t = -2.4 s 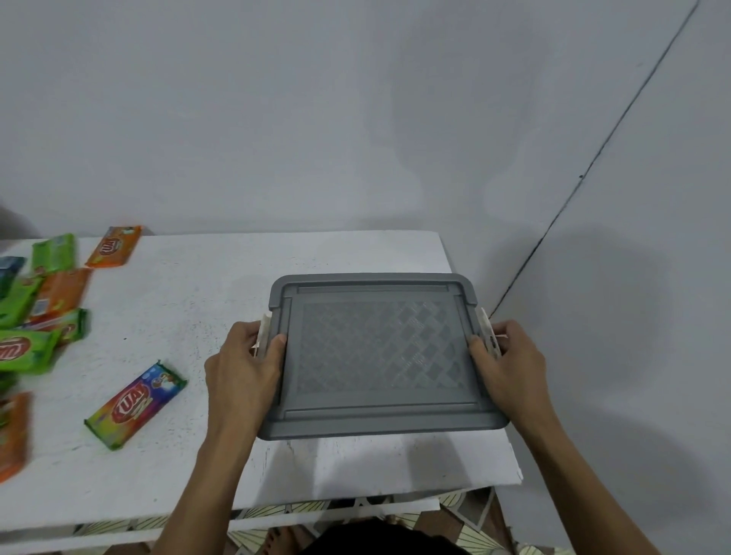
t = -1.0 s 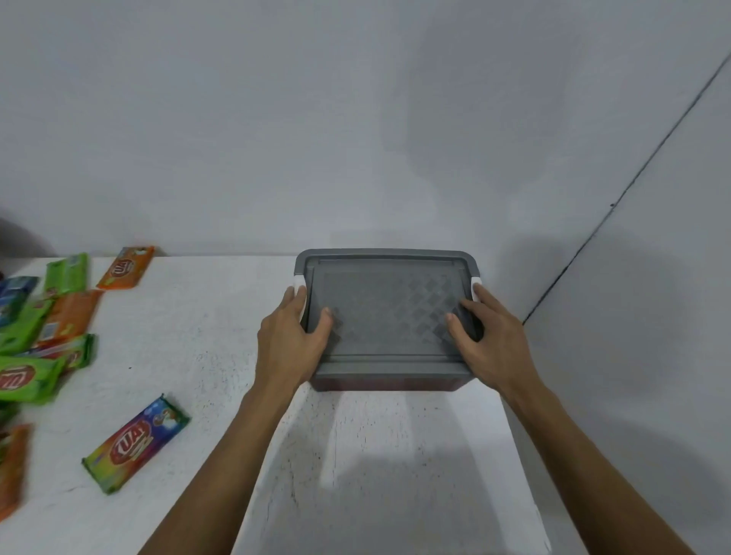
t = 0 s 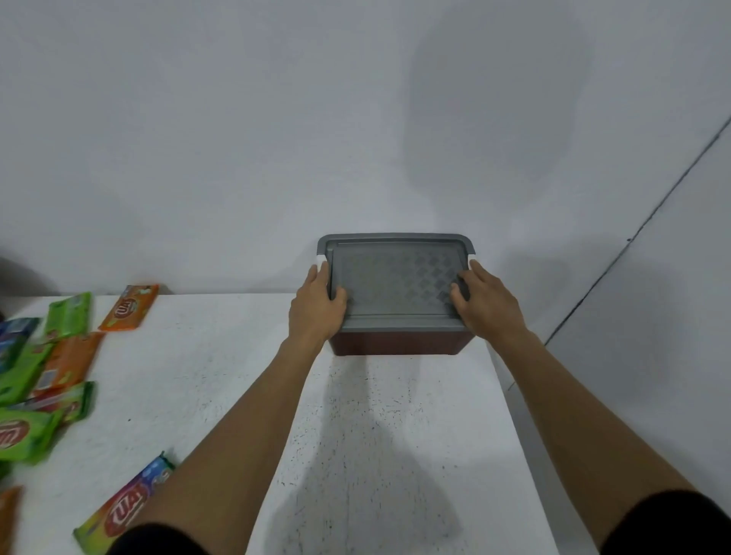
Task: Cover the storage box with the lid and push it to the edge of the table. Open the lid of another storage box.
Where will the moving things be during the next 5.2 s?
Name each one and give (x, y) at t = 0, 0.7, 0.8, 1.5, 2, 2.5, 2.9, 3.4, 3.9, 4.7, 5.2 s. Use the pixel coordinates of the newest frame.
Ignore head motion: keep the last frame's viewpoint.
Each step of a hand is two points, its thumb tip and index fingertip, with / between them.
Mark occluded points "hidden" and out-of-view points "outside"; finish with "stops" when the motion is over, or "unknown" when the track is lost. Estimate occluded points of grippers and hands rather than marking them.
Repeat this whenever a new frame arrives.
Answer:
brown storage box with grey lid: (396, 293) (410, 277) stops
brown storage box: hidden outside outside outside outside outside outside (117, 399) (245, 497) (323, 515) (322, 513)
grey plastic lid: hidden outside outside outside outside outside outside (55, 332) (212, 421) (302, 489) (305, 481)
left hand: (343, 283)/(325, 259) (102, 318)/(99, 319) (30, 327)/(28, 329) outside outside outside outside outside (103, 427)/(98, 386) (171, 469)/(174, 437) (155, 470)/(180, 440)
right hand: (453, 285)/(461, 283) (231, 273)/(255, 260) (169, 271)/(196, 256) outside outside outside (14, 193)/(20, 235) (171, 304)/(186, 296) (302, 396)/(324, 370) (415, 458)/(414, 457) (440, 472)/(421, 463)

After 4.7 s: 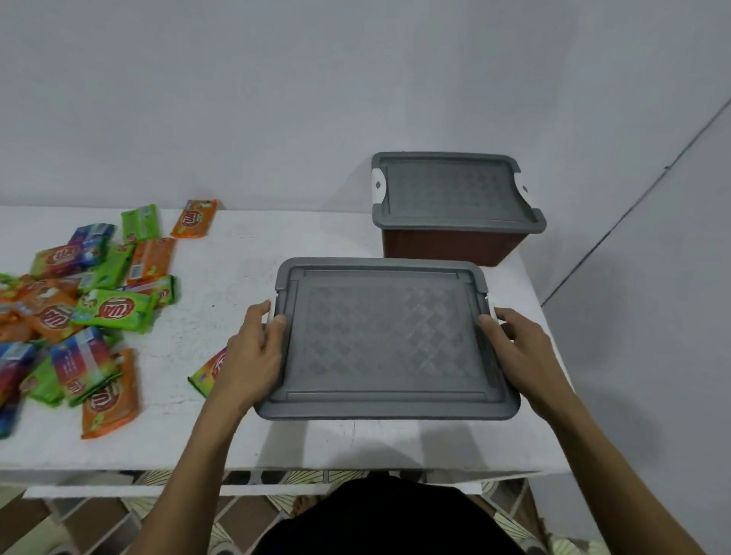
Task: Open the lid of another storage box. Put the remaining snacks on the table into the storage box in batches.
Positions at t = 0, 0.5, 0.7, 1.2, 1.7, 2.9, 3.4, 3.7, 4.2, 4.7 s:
brown storage box: (388, 378) (382, 381) (392, 355) stops
grey plastic lid: (386, 338) (384, 338) (385, 338) (389, 333) (405, 207) (388, 233) (391, 233) (394, 222) stops
orange snack packet: (150, 260) (150, 260) (150, 260) (150, 260) (150, 260) (150, 260) (150, 260) (150, 260) (150, 260) (158, 246)
left hand: (285, 314)/(277, 298) (269, 316)/(281, 302) (256, 313)/(261, 304) (276, 320)/(277, 312) (234, 205)/(263, 203) (313, 245)/(310, 201) (290, 257)/(295, 232) (245, 273)/(247, 266) (144, 234)/(139, 231) (161, 245)/(139, 242)
right hand: (482, 314)/(476, 320) (500, 329)/(480, 328) (511, 319)/(506, 315) (498, 327)/(495, 320) (564, 206)/(522, 223) (459, 253)/(459, 215) (467, 234)/(464, 218) (367, 224)/(362, 216) (200, 201)/(196, 186) (173, 230)/(174, 212)

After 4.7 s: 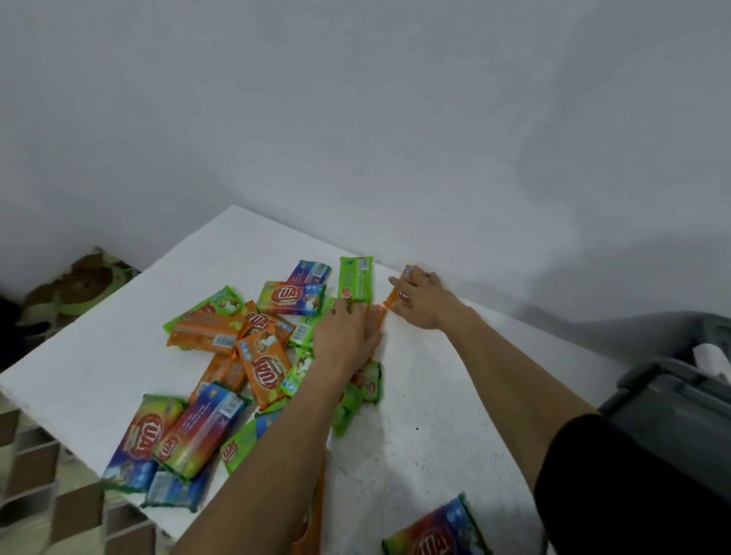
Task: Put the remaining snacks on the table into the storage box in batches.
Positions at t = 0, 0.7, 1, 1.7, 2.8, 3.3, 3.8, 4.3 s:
orange snack packet: (399, 293) (424, 300) (461, 319) outside outside outside outside outside
orange snack packet: (372, 318) (380, 322) (396, 325) (665, 538) outside outside outside outside
left hand: (382, 326)/(358, 309) (386, 340)/(368, 305) (395, 353)/(390, 304) outside/(716, 514) outside outside outside outside
right hand: (389, 303)/(392, 277) (438, 312)/(419, 297) (475, 321)/(462, 297) outside outside outside outside outside

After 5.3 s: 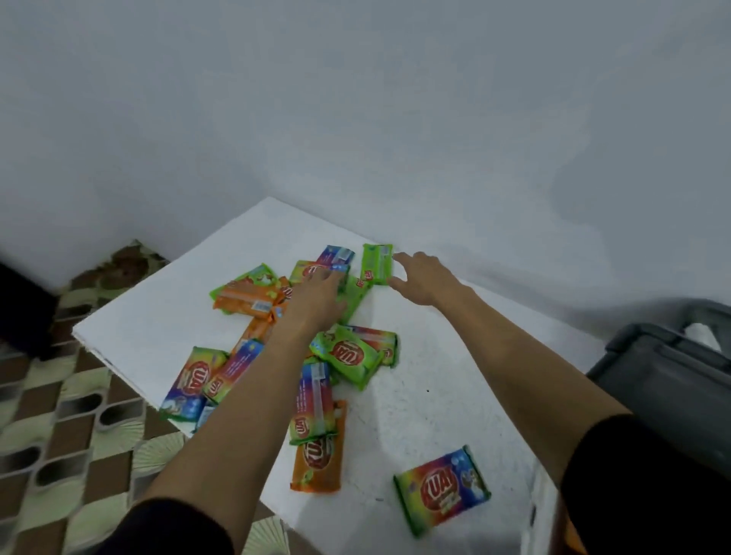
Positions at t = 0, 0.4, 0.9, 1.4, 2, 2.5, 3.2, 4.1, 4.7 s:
rainbow snack packet: (311, 272) (330, 277) (330, 276) (371, 266) (539, 382) (645, 533) (614, 539) (586, 528) (586, 528)
green snack packet: (377, 262) (374, 254) (371, 256) (413, 267) (655, 433) outside outside outside outside
left hand: (344, 301)/(340, 274) (320, 284)/(320, 254) (328, 286)/(321, 255) (376, 281)/(361, 249) (550, 426)/(549, 356) outside/(690, 504) outside/(626, 503) (653, 514)/(648, 450) (339, 344)/(357, 307)
right hand: (388, 279)/(397, 254) (359, 263)/(370, 255) (369, 275)/(375, 254) (414, 287)/(413, 257) (681, 491)/(649, 424) outside outside (683, 499)/(666, 447) (405, 351)/(403, 299)

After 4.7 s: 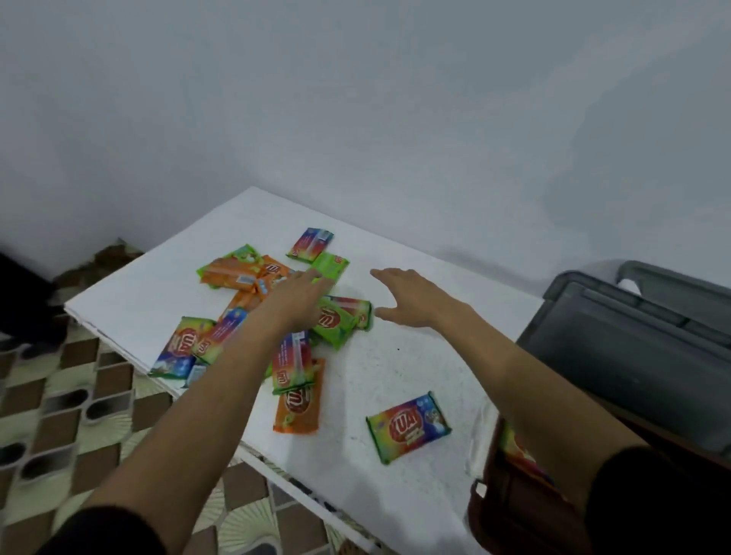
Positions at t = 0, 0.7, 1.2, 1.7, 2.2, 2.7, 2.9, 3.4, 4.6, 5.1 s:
green snack packet: (331, 320) (333, 322) (353, 312) (468, 331) (577, 432) (556, 453) (551, 454) (553, 451) hidden hidden
rainbow snack packet: (354, 310) (351, 308) (392, 309) (540, 347) (668, 466) (631, 492) (625, 490) (625, 491) hidden hidden
orange snack packet: (274, 284) (274, 284) (274, 284) (274, 284) (274, 284) (274, 284) (274, 284) (274, 284) hidden (296, 304)
green snack packet: (328, 267) (328, 267) (328, 267) (328, 267) (328, 267) (328, 267) (328, 267) (328, 267) (328, 267) (317, 280)
left hand: (316, 306)/(332, 275) (325, 338)/(336, 294) (353, 332)/(350, 293) (472, 358)/(466, 306) (595, 471)/(592, 393) (561, 483)/(560, 420) (552, 477)/(552, 422) (568, 485)/(558, 427) (300, 289)/(282, 274) (296, 287)/(269, 279)
right hand: (375, 309)/(374, 266) (346, 330)/(352, 307) (393, 322)/(397, 297) (548, 378)/(555, 322) (704, 510)/(686, 437) (666, 536)/(656, 470) (653, 538)/(655, 475) (647, 520)/(650, 467) (364, 275)/(356, 247) (331, 280)/(308, 259)

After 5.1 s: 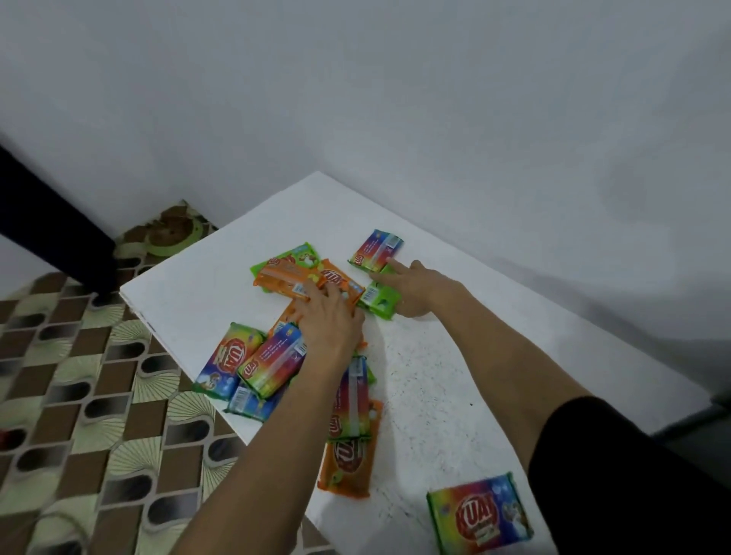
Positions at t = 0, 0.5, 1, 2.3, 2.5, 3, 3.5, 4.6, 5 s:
orange snack packet: (356, 326) (361, 302) (441, 307) outside outside outside outside hidden hidden
green snack packet: (382, 298) (404, 305) (515, 332) outside outside outside outside hidden hidden
orange snack packet: (286, 278) (286, 278) (286, 278) (286, 278) (286, 278) (286, 278) (286, 278) (286, 278) (304, 287)
left hand: (359, 306)/(328, 292) (374, 315)/(352, 285) (442, 338)/(449, 285) outside outside outside outside (330, 302)/(331, 276) (292, 295)/(300, 255)
right hand: (399, 301)/(374, 271) (416, 322)/(407, 286) (518, 361)/(518, 312) outside outside outside outside (412, 296)/(410, 259) (387, 271)/(368, 236)

